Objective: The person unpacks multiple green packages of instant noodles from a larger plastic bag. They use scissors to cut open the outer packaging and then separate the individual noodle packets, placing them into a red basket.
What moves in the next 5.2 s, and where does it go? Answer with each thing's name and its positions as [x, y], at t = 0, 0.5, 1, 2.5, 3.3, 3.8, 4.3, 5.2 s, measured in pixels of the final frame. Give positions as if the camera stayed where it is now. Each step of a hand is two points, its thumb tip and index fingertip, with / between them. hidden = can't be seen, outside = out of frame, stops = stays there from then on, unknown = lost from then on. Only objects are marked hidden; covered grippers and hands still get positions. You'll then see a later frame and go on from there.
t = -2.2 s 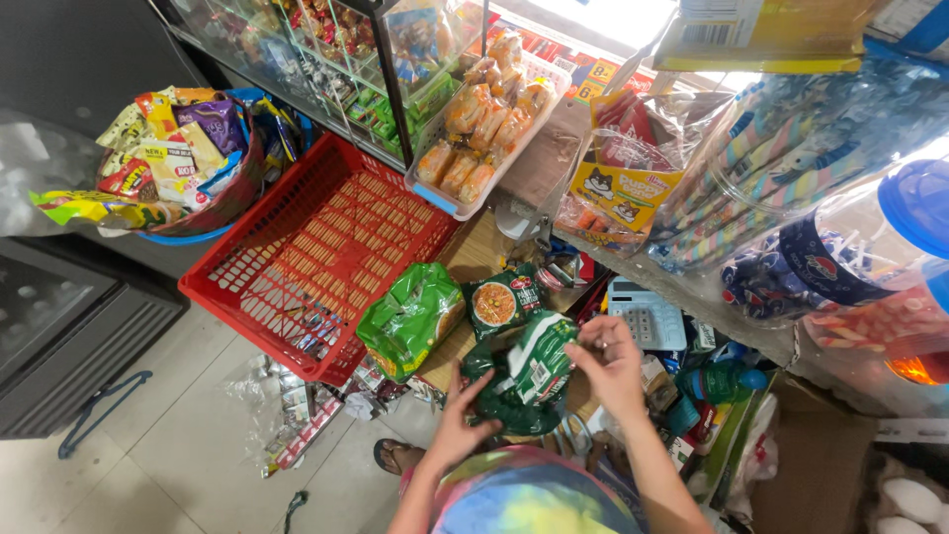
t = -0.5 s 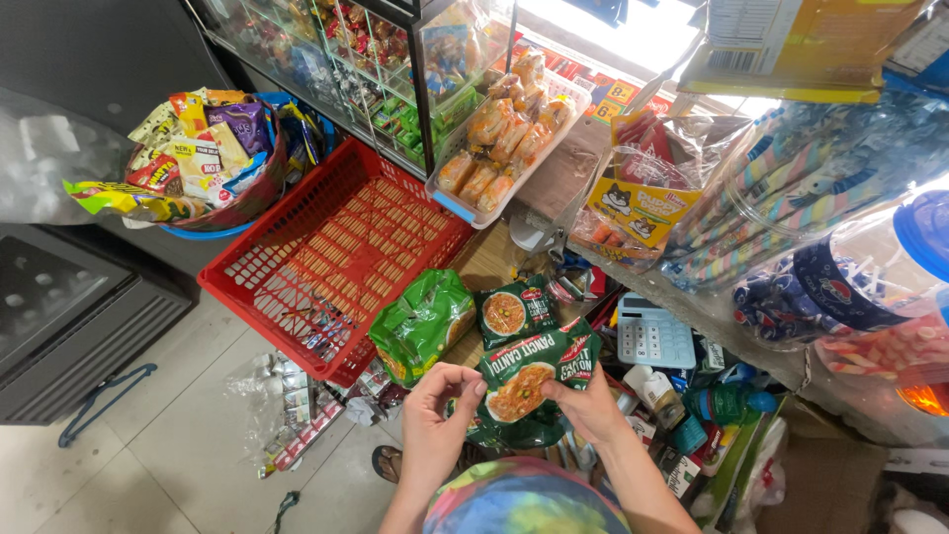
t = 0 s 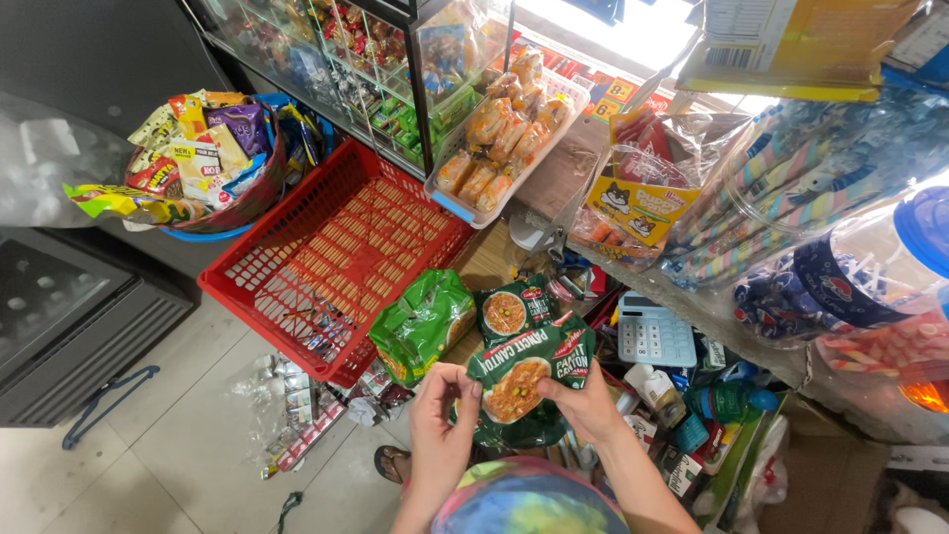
dark green Pancit Canton noodle packet: [531, 372] [533, 372] [523, 372] [529, 354] [545, 336] [532, 351] [452, 366] [451, 369]
left hand: [476, 387]/[470, 389] [473, 387]/[465, 372] [451, 380]/[453, 371] [491, 396]/[480, 394] [490, 390]/[487, 366] [474, 392]/[467, 383] [442, 387]/[431, 370] [430, 393]/[417, 376]
right hand: [541, 385]/[542, 342] [538, 384]/[546, 335] [536, 375]/[540, 341] [539, 360]/[539, 333] [558, 344]/[556, 322] [542, 359]/[546, 332] [552, 345]/[540, 326] [547, 351]/[539, 350]

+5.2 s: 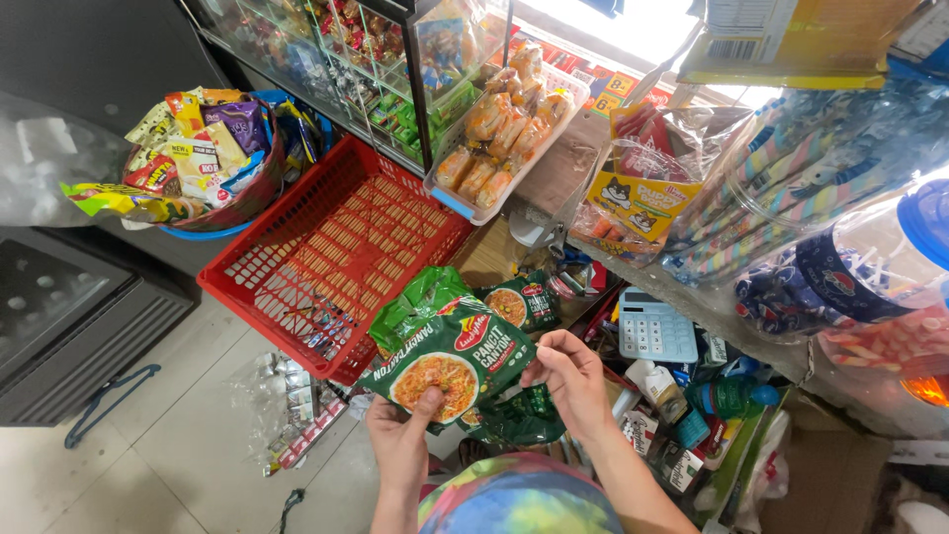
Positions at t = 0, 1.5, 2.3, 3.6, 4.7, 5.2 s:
dark green Pancit Canton noodle packet: [451, 368] [465, 380] [530, 288] [525, 302] stops
dark green Pancit Canton noodle packet: hidden hidden [530, 383] [524, 387] [490, 381] [504, 389]
left hand: [430, 392]/[417, 375] [449, 400]/[444, 380] [387, 365]/[391, 364] [466, 401]/[466, 393] [464, 391]/[446, 358] [432, 366]/[427, 367]
right hand: [547, 349]/[539, 348] [530, 341]/[530, 338] [534, 309]/[542, 296] [534, 391]/[539, 362] [520, 384]/[518, 368] [532, 389]/[528, 363]

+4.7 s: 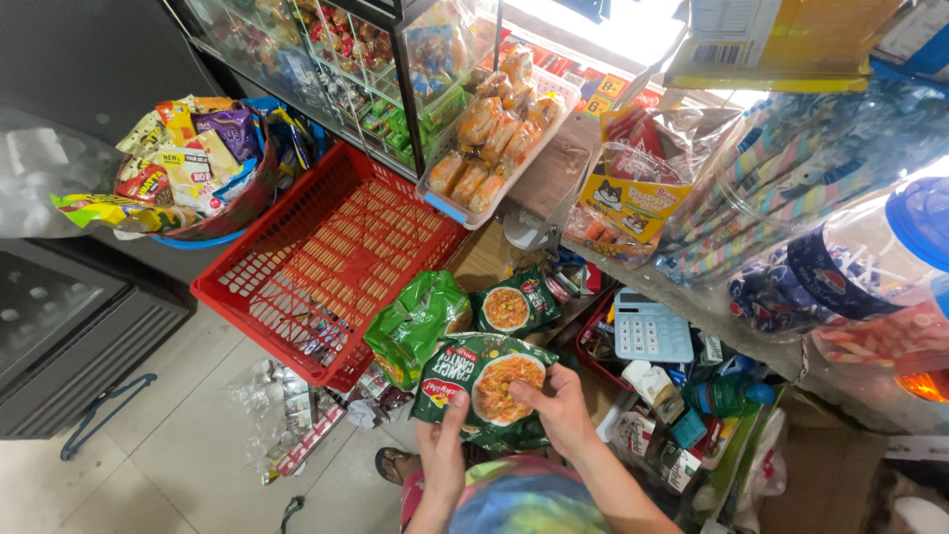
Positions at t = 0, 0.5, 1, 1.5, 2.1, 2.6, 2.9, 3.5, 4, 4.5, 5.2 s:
dark green Pancit Canton noodle packet: [486, 384] [500, 393] [503, 356] [451, 368] [435, 360] [423, 353] [421, 355] [413, 350] [431, 358] [465, 367] [516, 301]
left hand: [460, 395]/[442, 362] [428, 370]/[423, 372] [425, 391]/[416, 355] [460, 393]/[451, 371] [439, 384]/[435, 363] [428, 376]/[421, 357] [426, 376]/[420, 359] [415, 373]/[410, 356] [430, 382]/[426, 366] [462, 385]/[454, 371] [427, 387]/[429, 374]
right hand: [516, 388]/[514, 372] [528, 392]/[524, 366] [535, 364]/[536, 344] [525, 360]/[523, 347] [519, 358]/[514, 350] [489, 384]/[491, 374] [478, 394]/[482, 386] [471, 399]/[484, 397] [490, 395]/[491, 392] [499, 382]/[503, 348] [538, 348]/[536, 341]

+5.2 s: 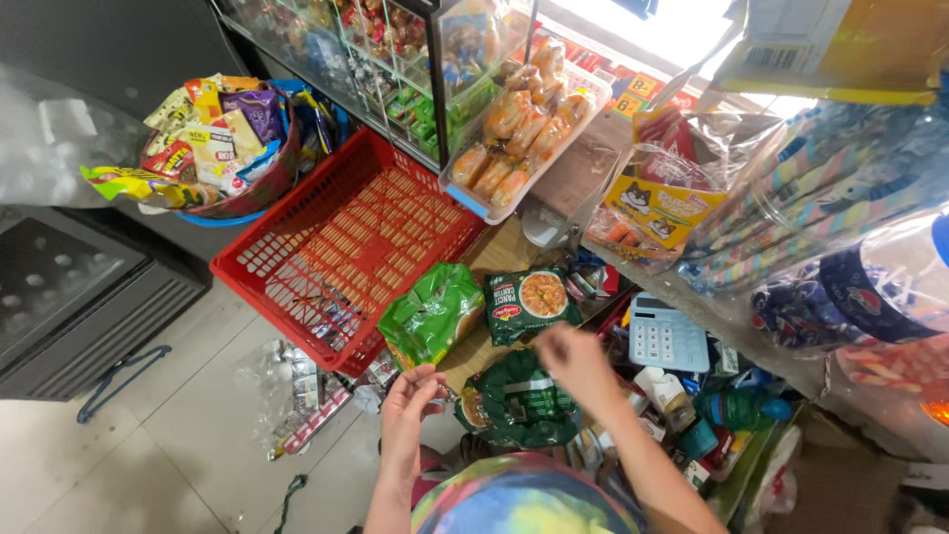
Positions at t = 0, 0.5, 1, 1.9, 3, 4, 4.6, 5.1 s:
dark green Pancit Canton noodle packet: [531, 395] [523, 397] [537, 377] [543, 368] [506, 369] [434, 347] [441, 354] [446, 354]
left hand: [430, 385]/[432, 372] [436, 394]/[439, 378] [504, 401]/[496, 368] [425, 369]/[435, 366] [448, 374]/[451, 369] [428, 375]/[432, 356] [441, 384]/[430, 363] [437, 382]/[437, 367]
right hand: [543, 348]/[541, 341] [528, 400]/[539, 377] [568, 382]/[586, 351] [563, 375]/[558, 345] [534, 374]/[524, 350] [495, 394]/[487, 407] [506, 352]/[510, 345] [520, 349]/[514, 350]

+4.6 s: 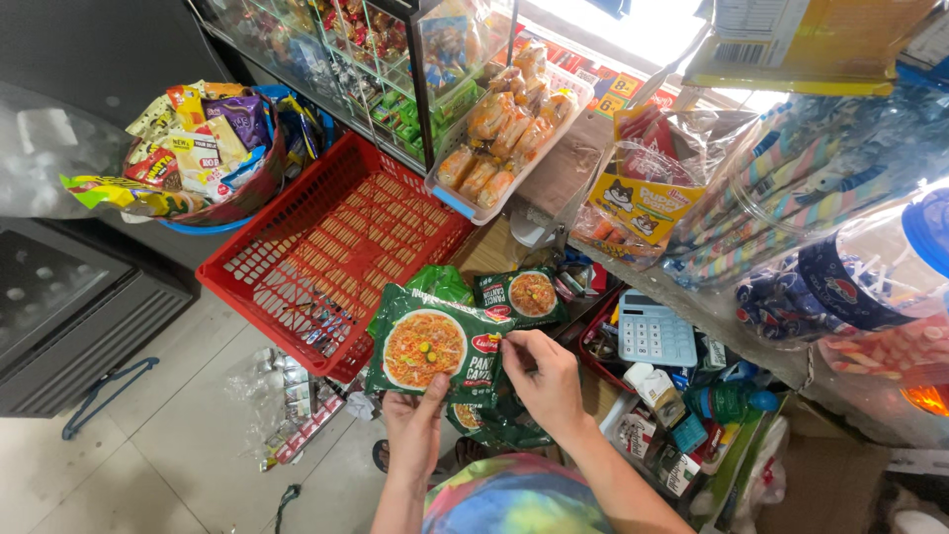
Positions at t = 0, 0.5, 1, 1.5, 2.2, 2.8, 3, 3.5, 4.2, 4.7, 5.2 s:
dark green Pancit Canton noodle packet: [439, 349] [444, 349] [446, 350] [516, 326] [529, 289] stops
dark green Pancit Canton noodle packet: hidden hidden hidden [538, 386] [538, 386] [531, 389] [540, 391] [539, 380] [510, 369] [527, 352] [508, 357]
large dark green plastic multipack bag: [504, 420] [504, 420] [504, 420] [504, 420] [504, 420] [504, 420] [523, 411] [506, 437] [416, 453] stops
left hand: [439, 379]/[428, 358] [435, 377]/[435, 363] [429, 373]/[434, 363] [407, 363]/[403, 341] [429, 368]/[426, 348] [473, 391]/[470, 370] [505, 434]/[479, 382] [507, 407]/[505, 357] [459, 370]/[455, 359] [417, 357]/[419, 354] [453, 357]/[448, 356]
right hand: [503, 346]/[508, 339] [517, 344]/[512, 344] [501, 390]/[489, 394] [548, 328]/[542, 317] [537, 358]/[534, 349] [546, 383]/[548, 371] [558, 379]/[566, 374] [585, 343]/[597, 340] [517, 382]/[518, 354] [537, 365]/[534, 339] [522, 372]/[523, 344]

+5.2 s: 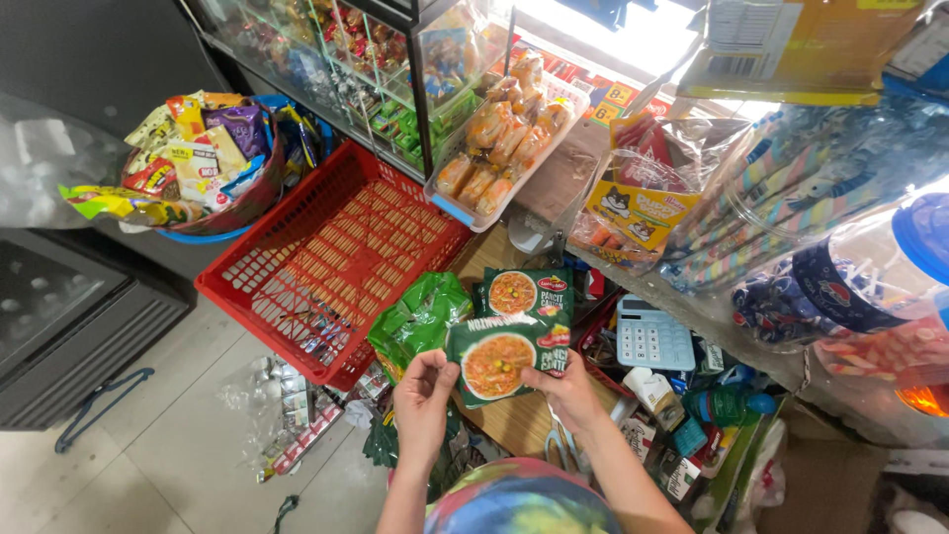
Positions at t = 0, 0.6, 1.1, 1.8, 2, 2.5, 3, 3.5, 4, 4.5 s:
dark green Pancit Canton noodle packet: [509, 360] [496, 365] [488, 359] [471, 353] [473, 355] [492, 378] [544, 299] stops
large dark green plastic multipack bag: [415, 448] [415, 448] [415, 448] [415, 448] [415, 448] [415, 448] [422, 437] [425, 429] [385, 441] [326, 494]
left hand: [454, 361]/[449, 360] [467, 369]/[459, 350] [453, 373]/[446, 363] [440, 371]/[434, 356] [438, 373]/[432, 357] [461, 378]/[456, 364] [394, 429]/[348, 417] [393, 404]/[387, 379] [326, 368]/[325, 349] [373, 367]/[362, 344]
right hand: [523, 375]/[523, 347] [532, 372]/[529, 338] [554, 337]/[558, 333] [535, 348]/[535, 345] [533, 361]/[535, 360] [525, 391]/[516, 370] [562, 310]/[593, 286] [488, 371]/[485, 365] [439, 430]/[444, 349] [459, 396]/[456, 356]

